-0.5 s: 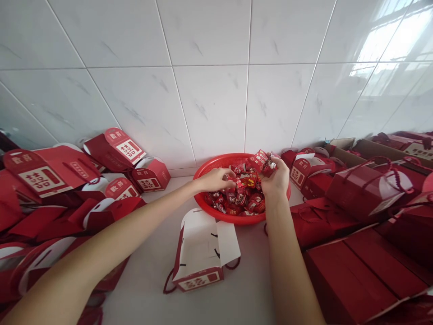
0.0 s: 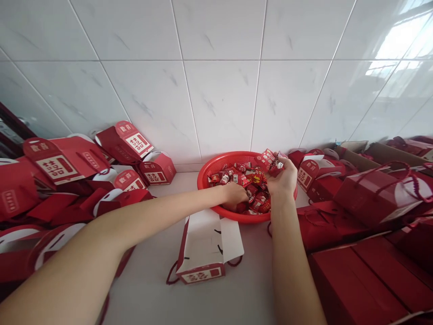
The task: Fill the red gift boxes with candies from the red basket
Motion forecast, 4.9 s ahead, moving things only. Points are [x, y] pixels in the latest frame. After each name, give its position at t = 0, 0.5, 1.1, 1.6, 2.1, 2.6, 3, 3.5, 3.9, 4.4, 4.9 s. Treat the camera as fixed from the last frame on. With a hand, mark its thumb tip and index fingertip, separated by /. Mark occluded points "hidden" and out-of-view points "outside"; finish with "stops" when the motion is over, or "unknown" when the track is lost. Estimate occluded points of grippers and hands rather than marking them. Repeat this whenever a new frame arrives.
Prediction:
bunch of red candy packets: [271, 163] [271, 163] [270, 163] [257, 167] [253, 165] [261, 165] [262, 164] [263, 165] stops
small olive-green candy packet: hidden hidden hidden [231, 165] [235, 164] [240, 160] [241, 160] [243, 160] stops
left hand: [235, 208]/[241, 206] [237, 187]/[237, 186] [225, 175]/[229, 170] [237, 164]/[236, 159] [238, 163]/[237, 156] [211, 199]/[222, 203] [219, 202]/[220, 206] [233, 176]/[234, 177] [233, 165]/[231, 163] [226, 177]/[230, 176] [210, 195]/[218, 196]
right hand: [277, 158]/[281, 156] [277, 158]/[280, 155] [275, 158]/[279, 157] [256, 158]/[259, 158] [248, 161]/[254, 161] [256, 159]/[263, 159] [256, 159]/[263, 161] [258, 158]/[265, 160] [261, 158]/[269, 160] stops

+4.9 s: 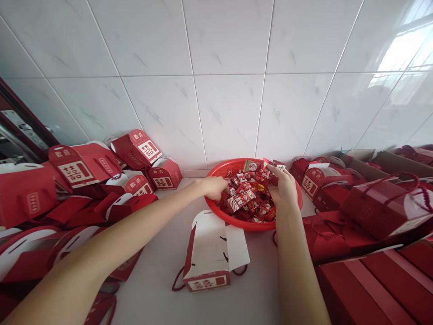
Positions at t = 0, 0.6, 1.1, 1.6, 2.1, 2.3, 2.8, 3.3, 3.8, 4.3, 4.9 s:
bunch of red candy packets: [271, 172] [272, 171] [266, 172] [246, 175] [241, 179] [245, 176] [246, 176] [255, 174] [248, 180] [277, 165] [291, 163]
small olive-green candy packet: [251, 166] [250, 165] [246, 170] [226, 190] [222, 198] [226, 194] [224, 191] [223, 188] [227, 190] [252, 163] [264, 159]
small orange-red candy: hidden hidden [231, 166] [216, 181] [219, 187] [221, 186] [222, 184] [216, 184] [220, 184] [223, 189] hidden
left hand: [216, 201]/[223, 202] [229, 188]/[231, 189] [234, 174]/[234, 168] [213, 182]/[216, 185] [217, 189]/[220, 189] [224, 188]/[230, 184] [229, 187]/[232, 180] [225, 183]/[225, 175] [228, 185]/[228, 175] [226, 192]/[227, 185] [236, 207]/[245, 206]
right hand: [266, 166]/[275, 169] [266, 165]/[274, 169] [260, 166]/[267, 168] [238, 173]/[242, 169] [231, 178]/[235, 175] [234, 176]/[239, 174] [236, 176]/[239, 175] [247, 174]/[250, 175] [239, 181]/[242, 181] [269, 163]/[274, 167] [283, 161]/[288, 165]

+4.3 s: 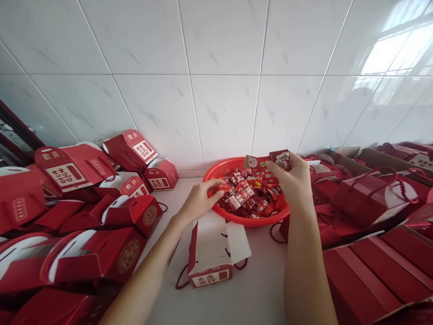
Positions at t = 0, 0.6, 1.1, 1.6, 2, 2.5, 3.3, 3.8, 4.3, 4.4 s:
bunch of red candy packets: [275, 163] [287, 161] [286, 161] [283, 162] [286, 162] [287, 162] [293, 163] stops
small olive-green candy packet: [251, 162] [262, 158] [262, 159] [259, 160] [262, 159] [262, 160] [268, 157] [273, 154] stops
left hand: [225, 190]/[226, 183] [235, 205]/[243, 204] [222, 199]/[230, 197] [227, 211]/[233, 201] [224, 208]/[232, 201] [226, 208]/[232, 201] [244, 199]/[253, 197] [241, 190]/[246, 180] [258, 201]/[264, 178] [252, 200]/[255, 182]
right hand: [266, 161]/[272, 165] [280, 159]/[284, 163] [279, 160]/[282, 162] [275, 161]/[279, 163] [279, 160]/[282, 162] [279, 161]/[282, 162] [284, 159]/[288, 161] [290, 159]/[297, 163] [288, 158]/[295, 163] [288, 158]/[293, 162]

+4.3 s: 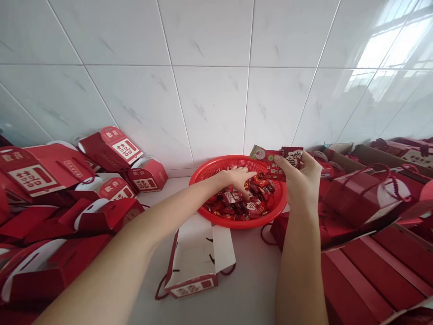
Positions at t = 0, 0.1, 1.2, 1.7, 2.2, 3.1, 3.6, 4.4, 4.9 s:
bunch of red candy packets: [284, 162] [283, 161] [282, 161] [283, 160] [282, 161] [272, 162] [248, 171] [221, 184] [218, 184]
small olive-green candy packet: [258, 153] [257, 152] [257, 153] [258, 153] [258, 153] [246, 160] [217, 176] [193, 271] [193, 271]
left hand: [248, 202]/[255, 177] [242, 200]/[246, 181] [238, 202]/[241, 190] [234, 201]/[236, 190] [232, 183]/[229, 178] [222, 181]/[220, 167] [219, 177]/[221, 180] [180, 237]/[197, 217] [197, 202]/[198, 209]
right hand: [276, 156]/[283, 161] [276, 156]/[282, 160] [274, 156]/[279, 159] [275, 155]/[280, 159] [275, 156]/[279, 159] [263, 159]/[267, 160] [239, 173]/[242, 169] [205, 189]/[215, 185] [200, 187]/[211, 191]

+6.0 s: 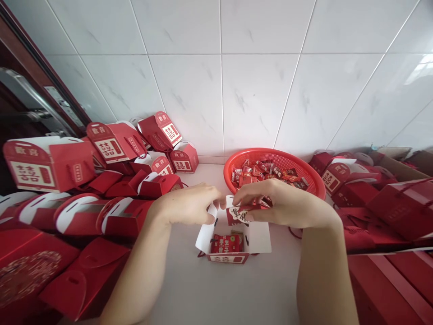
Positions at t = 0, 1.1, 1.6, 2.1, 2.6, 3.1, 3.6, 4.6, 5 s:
open red gift box with white lining: [229, 238] [222, 256] [231, 236] stops
bunch of red candy packets: [237, 215] [230, 238] stops
small orange-red candy with gold print: hidden hidden hidden hidden hidden hidden [259, 169] [243, 187] [246, 189]
left hand: [209, 219]/[221, 210] [211, 216]/[222, 214] [242, 182]/[241, 180] unknown
right hand: [249, 216]/[236, 213] [247, 201]/[245, 198] [291, 156]/[289, 156] [298, 156]/[297, 154] [296, 159]/[293, 159] [293, 160]/[291, 159] [261, 166]/[265, 170] [236, 183]/[239, 180] [240, 182]/[244, 185]

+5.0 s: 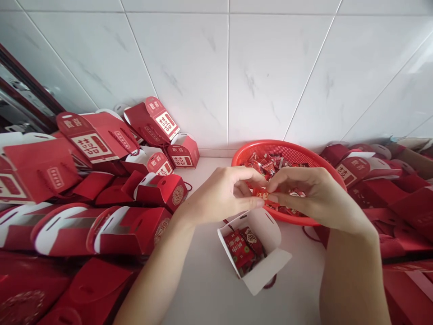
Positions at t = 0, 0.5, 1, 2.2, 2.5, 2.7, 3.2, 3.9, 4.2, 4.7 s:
open red gift box with white lining: [248, 247] [250, 248] [257, 257] [253, 253] [251, 254] [254, 259] [256, 262] [257, 261] [256, 265] [256, 268]
small orange-red candy with gold print: [262, 194] [272, 201] [272, 220] [245, 238] [245, 238] [245, 238] hidden hidden hidden hidden
left hand: [265, 203]/[268, 189] [241, 229]/[248, 234] [241, 221]/[248, 237] [239, 221]/[255, 221] [233, 221]/[251, 220] [233, 228]/[250, 222] [237, 272]/[245, 233] [242, 275]/[240, 262] [244, 287]/[238, 277] [249, 308]/[232, 286]
right hand: [266, 195]/[269, 197] [278, 201]/[274, 199] [282, 220]/[275, 222] [286, 226]/[266, 221] [292, 249]/[271, 234] [295, 261]/[281, 235] [297, 261]/[277, 226] [282, 245]/[274, 227] [276, 245]/[272, 227] [269, 247]/[273, 227]

